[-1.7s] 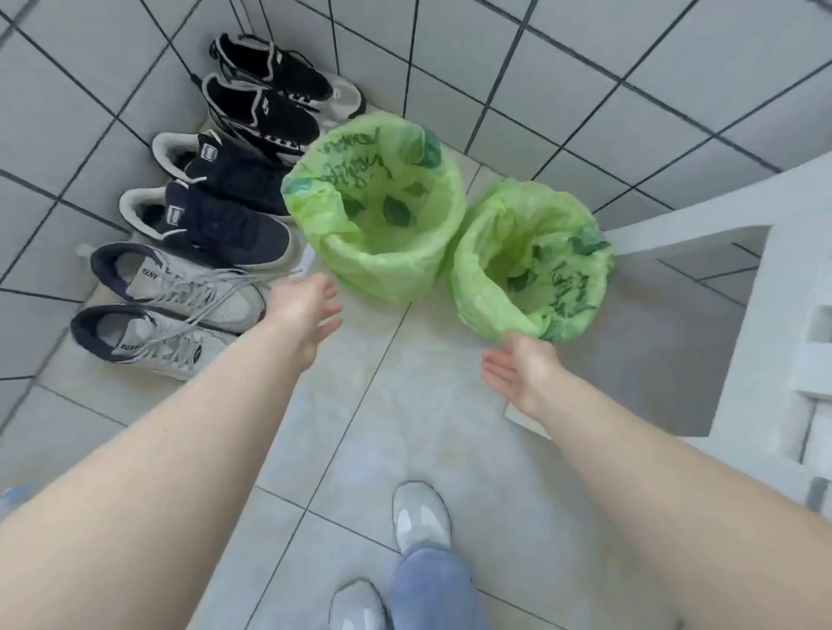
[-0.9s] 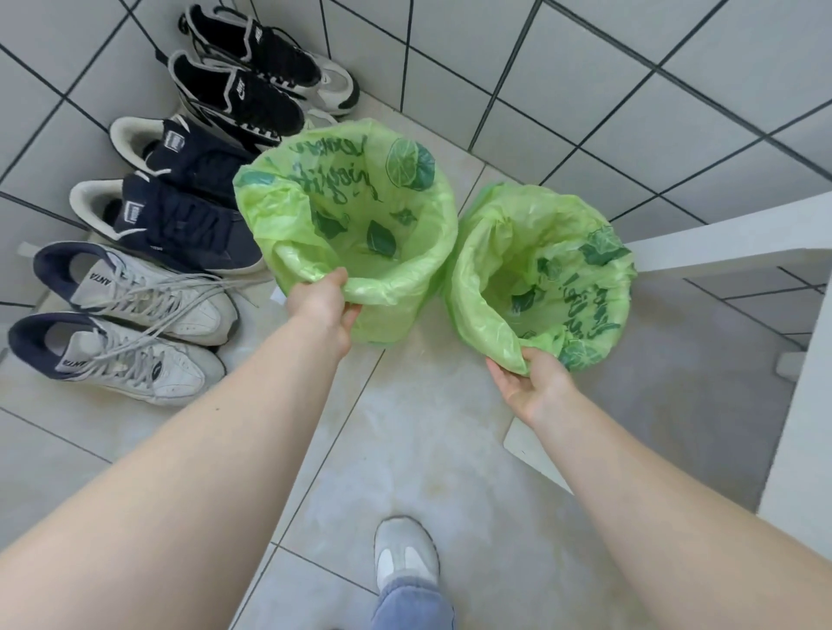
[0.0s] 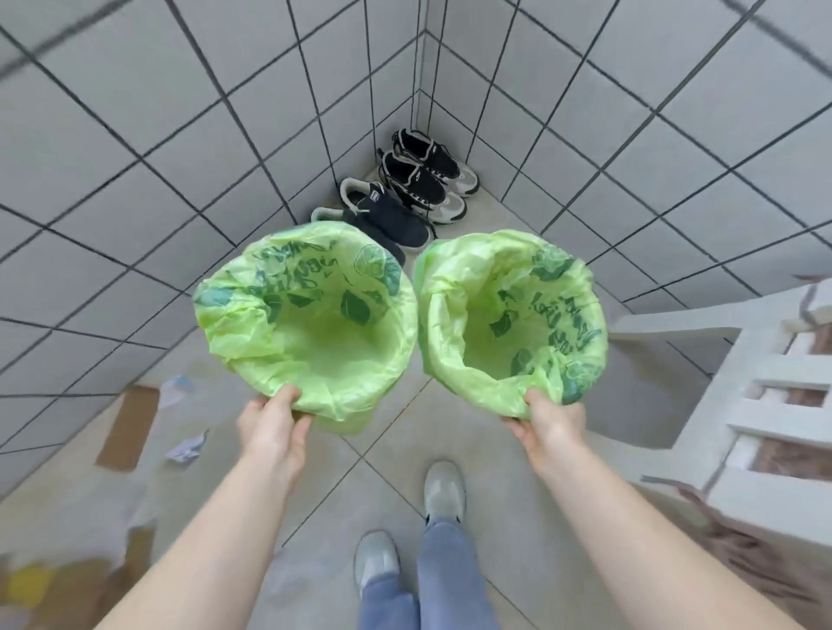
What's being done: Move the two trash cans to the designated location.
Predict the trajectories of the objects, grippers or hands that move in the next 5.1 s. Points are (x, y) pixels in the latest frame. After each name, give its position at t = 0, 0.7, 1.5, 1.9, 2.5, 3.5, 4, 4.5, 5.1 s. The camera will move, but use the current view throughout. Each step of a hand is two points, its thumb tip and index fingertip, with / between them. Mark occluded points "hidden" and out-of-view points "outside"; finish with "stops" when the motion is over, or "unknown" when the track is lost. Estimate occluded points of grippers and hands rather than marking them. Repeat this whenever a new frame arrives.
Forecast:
trash can with green bag: (309, 322) outside outside outside outside outside outside outside outside
trash can with green bag: (511, 321) (374, 528) outside outside outside outside outside outside outside
left hand: (298, 392)/(289, 383) outside outside unknown
right hand: (520, 395)/(537, 389) outside/(478, 575) outside outside unknown

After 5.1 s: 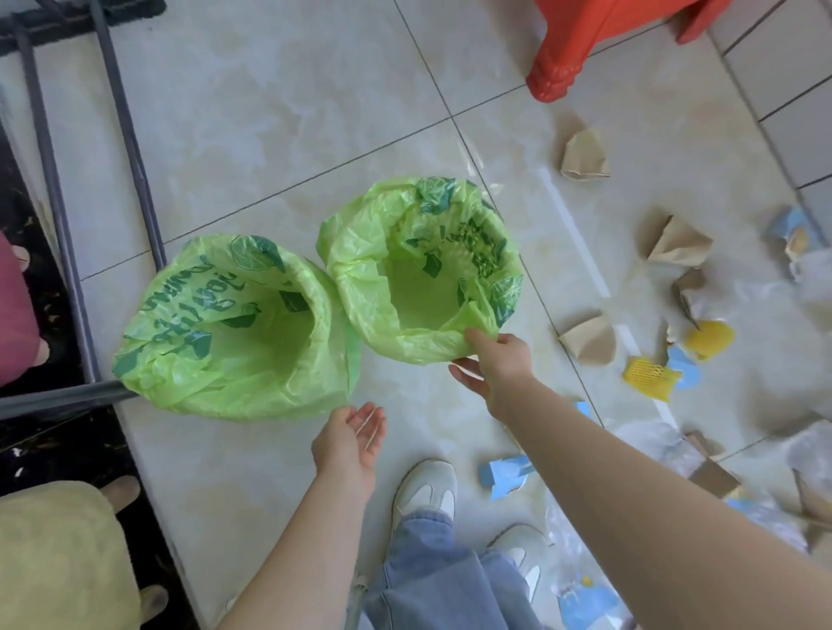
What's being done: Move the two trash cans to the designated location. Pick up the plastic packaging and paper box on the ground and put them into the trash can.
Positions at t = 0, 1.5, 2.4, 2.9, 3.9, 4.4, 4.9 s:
trash can with green bag: (421, 269) (436, 283) stops
torn blue carton piece: (507, 475) (507, 475) (531, 476) (563, 480) (573, 456) hidden hidden
small blue paper box: (585, 410) (585, 410) (585, 410) (585, 410) (586, 446) (605, 434) (672, 393)
clear plastic wrap: hidden (630, 511) (620, 477) (645, 481) (633, 446) (640, 442) (734, 446)
left hand: (355, 413)/(360, 412) (576, 454)/(573, 454) (522, 487)/(542, 465) (555, 479)/(564, 477) (545, 423)/(581, 432) (589, 423)/(614, 424) (667, 396)/(677, 388)
right hand: (465, 334)/(470, 339) (643, 528)/(641, 530) (579, 528)/(591, 502) (611, 536)/(622, 528) (641, 462)/(673, 416) (669, 473)/(670, 446) (741, 476)/(753, 465)

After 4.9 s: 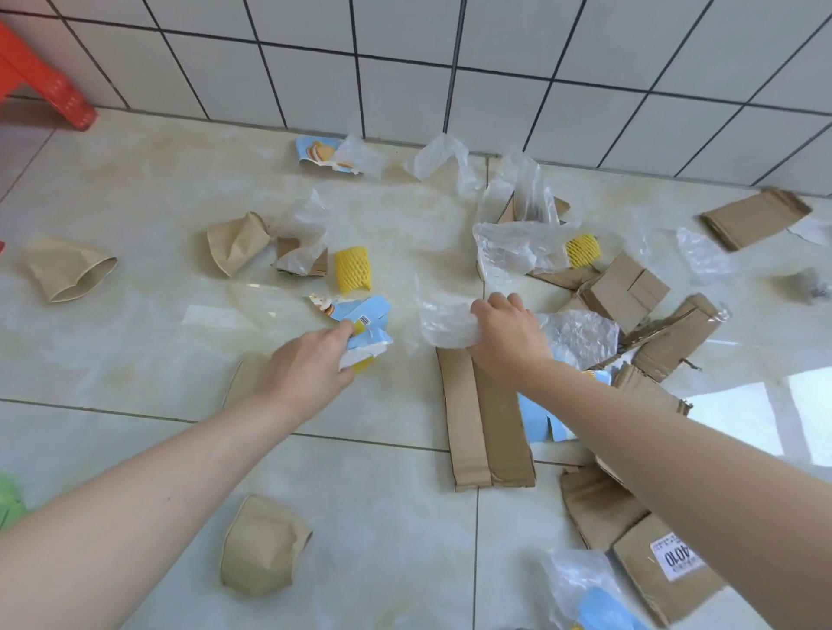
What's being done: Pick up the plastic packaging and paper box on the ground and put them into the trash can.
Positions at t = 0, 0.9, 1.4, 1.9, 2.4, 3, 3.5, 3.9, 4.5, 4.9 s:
small blue paper box: (364, 346) (356, 346) (343, 339) (132, 401) outside outside outside outside hidden hidden
yellow foam net: (361, 360) (365, 364) (361, 348) (210, 347) outside outside outside hidden hidden hidden
clear plastic wrap: (449, 322) (451, 309) (433, 317) (343, 327) hidden outside outside outside outside outside
crumpled clear plastic bag: (523, 249) (511, 253) (484, 283) (330, 242) outside outside outside outside hidden hidden
left hand: (346, 359)/(344, 342) (342, 367)/(336, 342) (351, 359)/(345, 328) (197, 379)/(176, 368) outside outside outside outside outside outside
right hand: (481, 336)/(479, 317) (496, 315)/(482, 297) (470, 321)/(466, 309) (353, 324)/(344, 313) outside outside outside outside outside (294, 451)/(306, 401)

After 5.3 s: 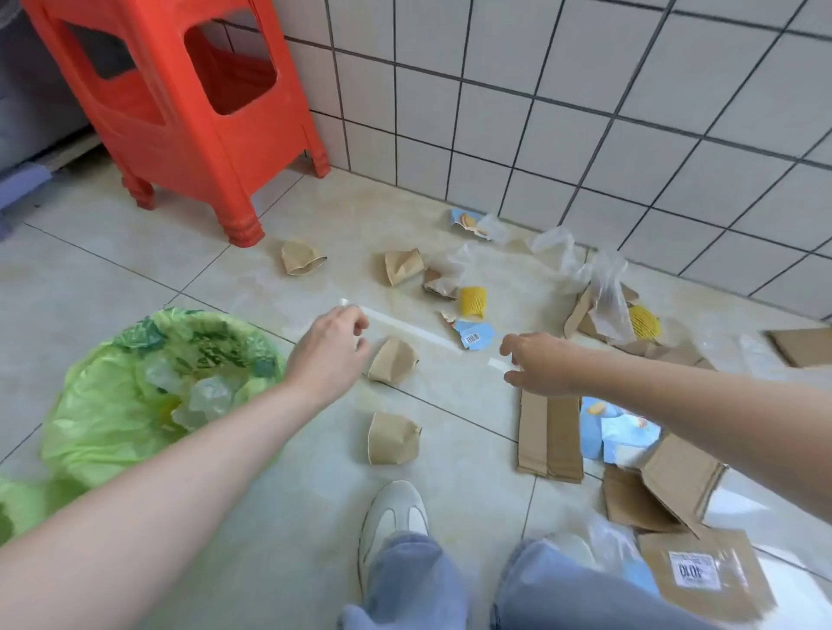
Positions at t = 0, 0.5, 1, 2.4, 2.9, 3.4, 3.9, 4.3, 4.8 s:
yellow foam net: (473, 301) (473, 301) (468, 302) (495, 322) hidden hidden hidden hidden (515, 270)
blue carton scrap with barcode: (473, 334) (473, 334) (473, 334) (476, 332) (491, 328) (538, 254) (504, 264) (508, 266) (511, 276)
cardboard scrap with clear plastic: (445, 274) (445, 274) (463, 262) (459, 314) (461, 310) (477, 244) (472, 248) (474, 252) (471, 244)
blue carton scrap with biscuit picture: (468, 222) (468, 222) (468, 222) (468, 222) (468, 222) (468, 222) (468, 220) (469, 225) (467, 246)
small clear plastic scrap: (494, 229) (494, 229) (494, 229) (494, 229) (494, 229) (494, 229) (494, 229) (500, 232) (504, 260)
left hand: (360, 335)/(363, 325) (447, 324)/(450, 311) (463, 285)/(472, 254) (461, 340)/(462, 291) (469, 331)/(457, 290) (478, 265)/(471, 227) (468, 265)/(461, 235) (468, 268)/(466, 233) (462, 267)/(458, 235)
right hand: (504, 372)/(506, 349) (497, 346)/(506, 328) (464, 310)/(470, 279) (473, 347)/(488, 321) (502, 336)/(505, 325) (545, 253)/(554, 245) (514, 261)/(504, 258) (522, 265)/(511, 254) (518, 279)/(515, 270)

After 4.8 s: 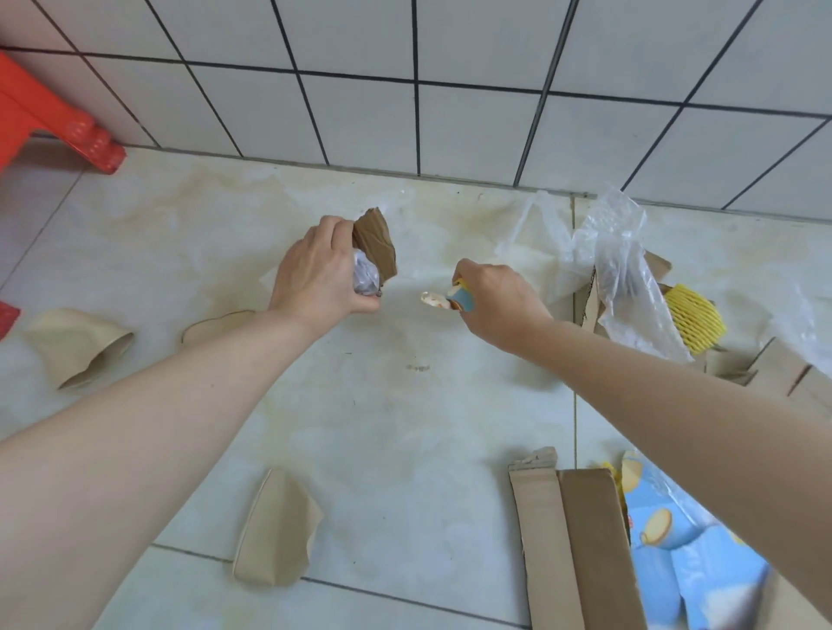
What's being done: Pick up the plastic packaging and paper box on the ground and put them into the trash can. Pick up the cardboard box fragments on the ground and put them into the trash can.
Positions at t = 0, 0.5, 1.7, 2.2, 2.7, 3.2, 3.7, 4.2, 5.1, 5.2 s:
yellow foam net: (459, 282) (492, 378) hidden outside outside hidden hidden hidden hidden hidden
blue carton scrap with barcode: (455, 299) (472, 381) hidden outside outside hidden hidden hidden hidden hidden
cardboard scrap with clear plastic: (370, 257) (291, 390) hidden outside outside hidden hidden hidden hidden hidden
blue carton scrap with biscuit picture: (365, 260) (342, 393) outside outside hidden hidden hidden hidden hidden hidden
small clear plastic scrap: (434, 274) (454, 428) outside outside hidden hidden hidden hidden hidden hidden
left hand: (366, 302)/(344, 244) (348, 429)/(268, 380) unknown
right hand: (468, 299)/(461, 282) (466, 383)/(463, 401) outside outside outside outside outside outside outside outside

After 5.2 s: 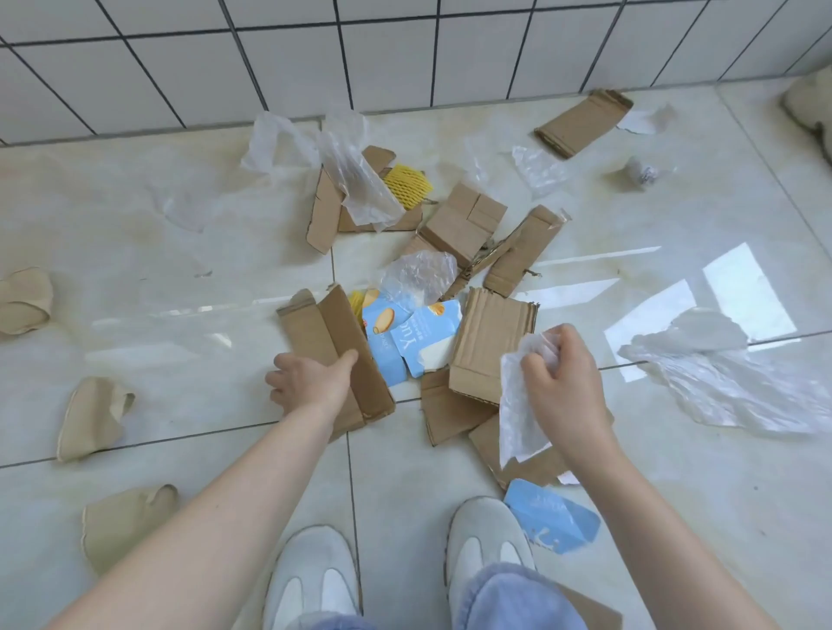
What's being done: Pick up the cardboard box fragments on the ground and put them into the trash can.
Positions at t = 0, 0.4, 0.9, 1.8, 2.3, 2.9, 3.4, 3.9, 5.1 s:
long folded cardboard strip: (335, 360) (346, 354) (344, 334) (438, 321) (428, 333) (382, 312) (427, 282) (462, 280) (261, 284)
translucent plastic piece: (523, 403) (519, 352) (544, 386) (569, 393) (578, 396) (619, 444) (639, 366) (648, 393) (782, 416)
cardboard piece with 4010 label: (526, 455) (526, 455) (526, 455) (526, 426) (529, 413) (551, 390) (612, 295) (626, 318) (736, 228)
flattened blue biscuit box: (410, 335) (410, 335) (410, 335) (425, 319) (433, 347) (421, 313) (446, 308) (471, 309) (364, 289)
large translucent plastic bag: (725, 373) (725, 373) (725, 373) (725, 373) (725, 373) (725, 373) (725, 373) (791, 392) (757, 181)
left hand: (352, 355)/(298, 366) (356, 374)/(325, 363) (336, 359)/(343, 326) (424, 353)/(405, 322) (419, 348)/(403, 324) (396, 325)/(385, 306) (425, 305)/(402, 286) (438, 309)/(422, 294) (300, 301)/(301, 293)
right hand: (540, 353)/(537, 352) (515, 308)/(554, 294) (533, 343)/(566, 330) (529, 400)/(551, 371) (526, 415)/(556, 390) (553, 391)/(599, 404) (621, 306)/(648, 336) (647, 330)/(655, 360) (635, 234)/(756, 274)

